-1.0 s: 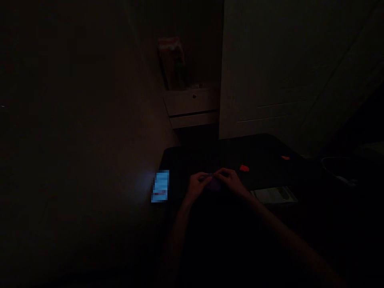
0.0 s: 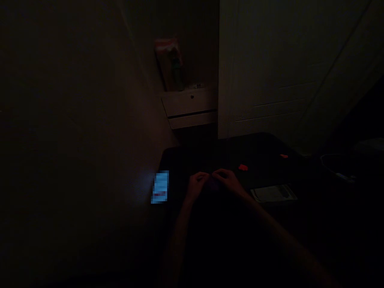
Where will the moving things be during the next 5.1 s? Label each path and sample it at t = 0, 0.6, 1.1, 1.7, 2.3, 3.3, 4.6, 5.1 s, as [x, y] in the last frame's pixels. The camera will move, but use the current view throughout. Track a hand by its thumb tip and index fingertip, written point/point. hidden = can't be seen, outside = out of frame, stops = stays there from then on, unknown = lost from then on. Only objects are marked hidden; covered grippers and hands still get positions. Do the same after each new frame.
purple folded paper: [212, 183] [210, 184] [211, 183] [211, 176] [210, 177] [212, 181] [212, 173] [212, 172]

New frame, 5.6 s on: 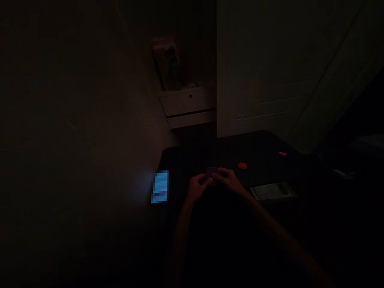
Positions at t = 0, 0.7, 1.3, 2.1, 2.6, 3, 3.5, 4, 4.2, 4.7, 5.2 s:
left hand: [212, 179]/[211, 181] [208, 175]/[208, 177] [210, 177]/[209, 178] [211, 177]/[210, 179] [209, 174]/[209, 178] [211, 177]/[210, 179] [211, 177]/[209, 179] [207, 175]/[207, 178] [211, 176]/[209, 177] [210, 176]/[209, 176] [205, 173]/[207, 177]

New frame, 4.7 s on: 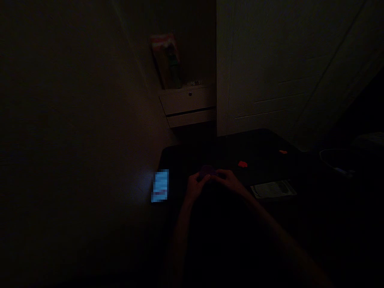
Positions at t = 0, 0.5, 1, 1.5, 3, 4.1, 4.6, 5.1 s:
right hand: [212, 176]/[212, 179] [212, 175]/[213, 178] [212, 175]/[213, 178] [212, 174]/[211, 174] [211, 174]/[212, 170] [212, 174]/[213, 171] [211, 175]/[213, 169] [211, 175]/[212, 174]

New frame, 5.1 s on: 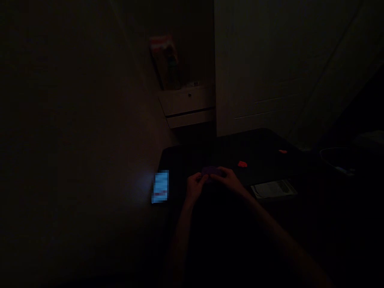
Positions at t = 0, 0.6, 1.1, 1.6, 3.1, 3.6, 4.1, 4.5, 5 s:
purple folded paper: [211, 172] [212, 175] [212, 176] [211, 181] stops

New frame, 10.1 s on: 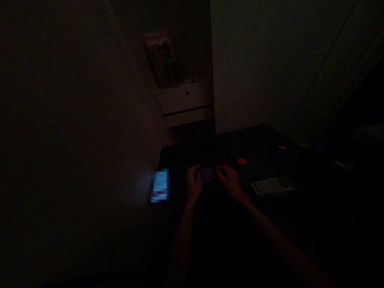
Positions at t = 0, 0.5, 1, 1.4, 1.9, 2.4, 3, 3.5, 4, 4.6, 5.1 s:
purple folded paper: [207, 174] [207, 174] [206, 171] [211, 178] [211, 179] [211, 182] [210, 183] [214, 172] [212, 176] stops
left hand: [198, 173]/[200, 166] [203, 175]/[205, 168] [198, 174]/[193, 163] [200, 175]/[199, 167] [207, 177]/[206, 169] [204, 174]/[203, 167] [204, 175]/[202, 167] [201, 171]/[201, 167] [204, 176]/[206, 175] stops
right hand: [216, 169]/[214, 170] [211, 174]/[210, 170] [214, 173]/[211, 169] [216, 183]/[208, 172] [218, 181]/[214, 176] [220, 190]/[212, 184] [220, 190]/[213, 183] [218, 170]/[218, 163] [217, 181]/[209, 177] [216, 181]/[207, 178] [214, 180]/[207, 177]

